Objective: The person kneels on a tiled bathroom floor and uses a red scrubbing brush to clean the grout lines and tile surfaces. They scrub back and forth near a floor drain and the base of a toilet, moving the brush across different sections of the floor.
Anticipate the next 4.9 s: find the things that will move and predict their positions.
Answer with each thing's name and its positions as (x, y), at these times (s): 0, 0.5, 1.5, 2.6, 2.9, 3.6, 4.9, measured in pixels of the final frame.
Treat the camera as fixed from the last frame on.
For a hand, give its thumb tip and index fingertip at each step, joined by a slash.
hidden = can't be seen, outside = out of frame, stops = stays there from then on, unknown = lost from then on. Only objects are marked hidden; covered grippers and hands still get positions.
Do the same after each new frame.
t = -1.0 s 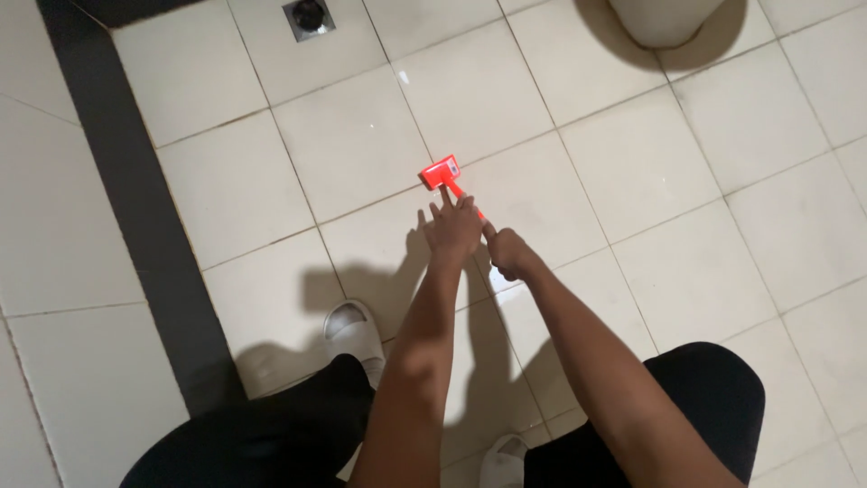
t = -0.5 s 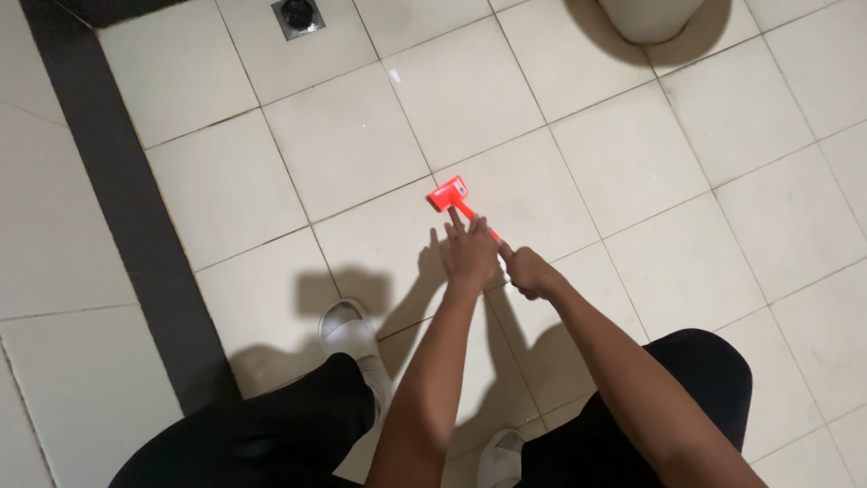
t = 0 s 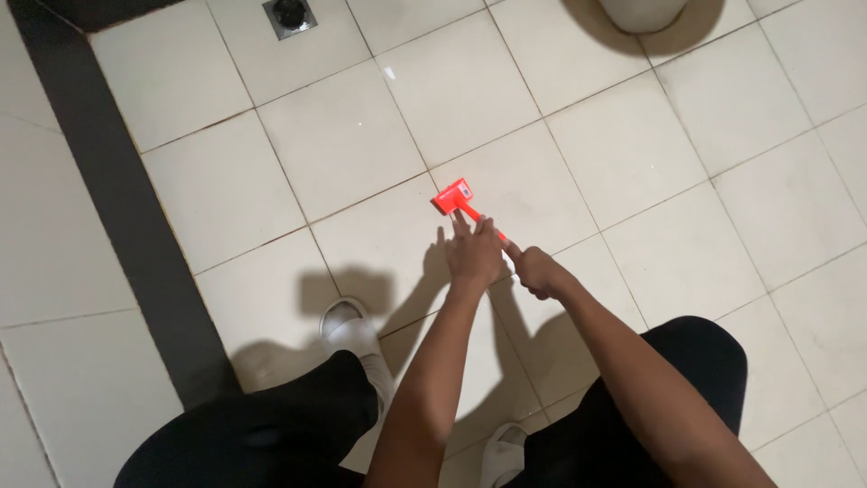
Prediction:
red scrubbing brush: (471, 213) (471, 188) (557, 210) (613, 229) (630, 224) (637, 287) (666, 362)
left hand: (501, 241)/(485, 221) (494, 216)/(480, 192) (575, 252)/(565, 224) (617, 268)/(611, 244) (632, 256)/(626, 233) (634, 323)/(627, 298) (662, 404)/(670, 377)
right hand: (505, 238)/(525, 273) (495, 212)/(508, 256) (580, 249)/(584, 297) (623, 266)/(610, 309) (639, 260)/(624, 302) (640, 328)/(619, 367) (660, 399)/(643, 443)

